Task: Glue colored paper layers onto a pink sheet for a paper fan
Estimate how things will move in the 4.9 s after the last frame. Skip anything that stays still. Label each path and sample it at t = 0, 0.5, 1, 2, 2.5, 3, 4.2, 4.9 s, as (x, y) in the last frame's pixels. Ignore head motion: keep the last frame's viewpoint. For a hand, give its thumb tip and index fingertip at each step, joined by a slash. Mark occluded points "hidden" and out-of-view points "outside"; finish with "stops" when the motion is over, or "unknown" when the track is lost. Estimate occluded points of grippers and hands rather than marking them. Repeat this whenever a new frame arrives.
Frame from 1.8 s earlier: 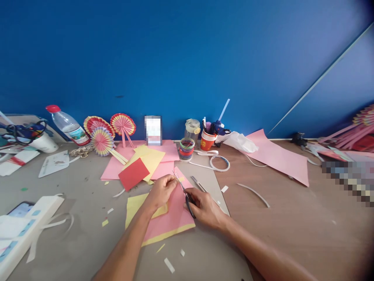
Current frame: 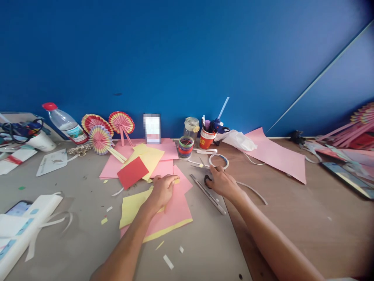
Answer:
black-handled scissors: (206, 173) (206, 171) (202, 167) stops
pink sheet with yellow borders: (174, 212) (174, 212) (174, 213) (178, 212) (177, 213) (178, 214) (178, 213) (180, 219)
yellow paper piece: (133, 206) (135, 205) (135, 204) (148, 197) (158, 205) (162, 208) (147, 197) (166, 209)
right hand: (208, 180)/(209, 168) (207, 178)/(205, 165) (205, 172)/(203, 168) (188, 181)/(191, 185) (188, 180)/(191, 186) (189, 182)/(191, 186) (194, 181)/(187, 177) (192, 184)/(184, 178)

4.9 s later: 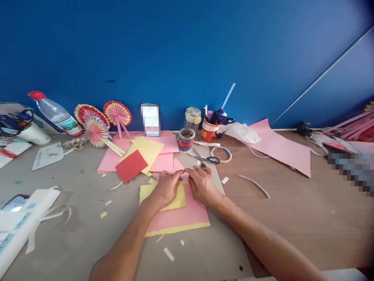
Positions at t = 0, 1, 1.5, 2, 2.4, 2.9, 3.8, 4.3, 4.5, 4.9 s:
pink sheet with yellow borders: (180, 212) (184, 218) (186, 216) (187, 221) (187, 221) (188, 210) (184, 209) stops
yellow paper piece: (166, 203) (172, 201) (175, 201) (176, 202) (175, 201) (175, 183) (174, 178) stops
left hand: (177, 179)/(186, 172) (159, 190)/(162, 189) (157, 190)/(159, 192) (161, 187)/(164, 191) (168, 185)/(169, 189) (166, 183)/(163, 169) (159, 177)/(162, 169) (159, 177)/(163, 169) (159, 178)/(162, 170) (158, 178)/(162, 166)
right hand: (193, 178)/(184, 171) (191, 180)/(185, 179) (196, 183)/(185, 182) (206, 201)/(192, 196) (197, 203)/(196, 207) (192, 174)/(190, 178) (189, 191)/(182, 190) (186, 193)/(177, 188) (182, 200)/(176, 188) (180, 203)/(174, 186)

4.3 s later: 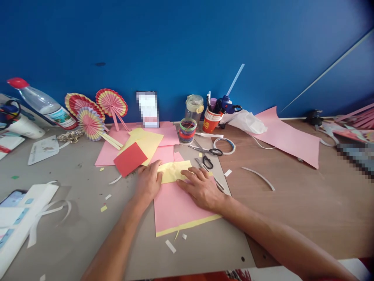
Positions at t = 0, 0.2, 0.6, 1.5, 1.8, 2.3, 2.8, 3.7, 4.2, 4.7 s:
silver utility knife: (214, 179) (214, 179) (214, 179) (214, 179) (214, 179) (214, 179) (214, 179) (209, 180) (208, 181) (207, 176)
left hand: (159, 171)/(162, 163) (159, 172)/(162, 164) (158, 172)/(162, 160) (174, 201)/(176, 187) (176, 204)/(173, 188) (154, 196)/(155, 195) (176, 177)/(183, 177) (179, 183)/(184, 181) (178, 183)/(187, 177) (181, 184)/(187, 178)
right hand: (187, 187)/(178, 182) (183, 193)/(177, 182) (181, 197)/(175, 179) (181, 199)/(172, 180) (181, 198)/(173, 181) (181, 198)/(174, 182) (203, 162)/(193, 161) (226, 187)/(212, 176) (228, 186)/(210, 178) (221, 175)/(208, 174)

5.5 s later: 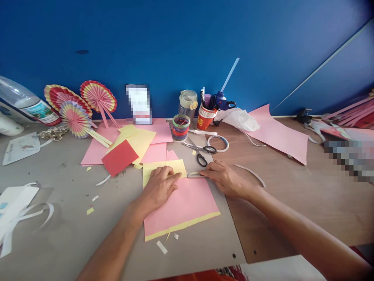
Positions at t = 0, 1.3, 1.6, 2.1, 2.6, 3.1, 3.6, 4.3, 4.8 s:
pink sheet with yellow borders: (180, 205) (182, 207) (182, 206) (183, 209) (181, 208) (181, 209) stops
silver utility knife: (199, 175) (192, 180) (187, 182) (184, 184) (180, 184) (178, 187) (172, 188) (164, 192) (161, 194)
left hand: (174, 184)/(181, 178) (178, 187)/(183, 181) (179, 187)/(184, 180) (157, 183)/(169, 184) (158, 183)/(168, 185) (157, 185)/(168, 185) (159, 187)/(169, 184) (162, 195)/(170, 186) (162, 196)/(170, 186)
right hand: (213, 175)/(199, 174) (204, 180)/(190, 179) (201, 183)/(186, 180) (203, 182)/(186, 179) (198, 183)/(184, 181) (197, 185)/(183, 184) (191, 187)/(178, 185) (184, 191)/(171, 189) (181, 191)/(168, 189)

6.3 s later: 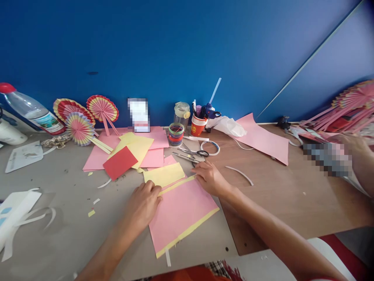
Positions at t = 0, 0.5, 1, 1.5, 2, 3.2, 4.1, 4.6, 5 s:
pink sheet with yellow borders: (181, 211) (177, 214) (161, 213) (161, 213) (164, 217) (166, 220) (163, 204) (145, 201) (152, 201)
silver utility knife: (188, 158) (188, 158) (188, 158) (188, 158) (188, 158) (188, 158) (188, 157) (187, 157) (180, 165)
left hand: (158, 195)/(160, 196) (155, 191)/(159, 191) (174, 184)/(175, 189) (172, 182)/(175, 184) (176, 184)/(175, 187) (164, 187)/(177, 177) (156, 172)/(155, 167) (145, 167)/(141, 166) unknown
right hand: (197, 174)/(190, 172) (201, 183)/(199, 184) (184, 186)/(184, 186) (183, 183)/(178, 182) (185, 180)/(180, 179) (188, 179)/(185, 170) (198, 163)/(192, 159) (198, 162)/(196, 162) (186, 173)/(186, 170)

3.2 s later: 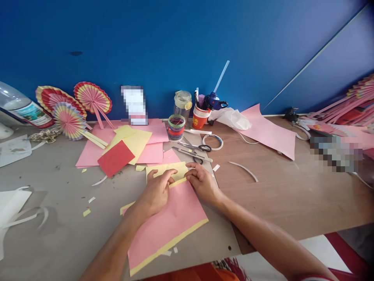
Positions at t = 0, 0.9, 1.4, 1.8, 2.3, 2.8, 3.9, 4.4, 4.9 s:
black-handled scissors: (196, 149) (196, 149) (196, 149) (196, 149) (194, 151) (196, 151) (161, 183) stops
pink sheet with yellow borders: (165, 220) (162, 204) (142, 201) (151, 200) (161, 200) (164, 193) (168, 173) (170, 166) (173, 165)
silver utility knife: (195, 155) (190, 155) (188, 153) (181, 162) (152, 202) stops
left hand: (163, 185)/(177, 174) (154, 170)/(153, 164) (143, 165)/(138, 164) unknown
right hand: (189, 176)/(186, 167) (200, 160)/(194, 155) (199, 158)/(198, 157) (187, 169)/(186, 166) (197, 155)/(197, 147) (201, 157)/(198, 153) (168, 187)/(164, 175) (168, 190)/(166, 176) (169, 190)/(165, 178)

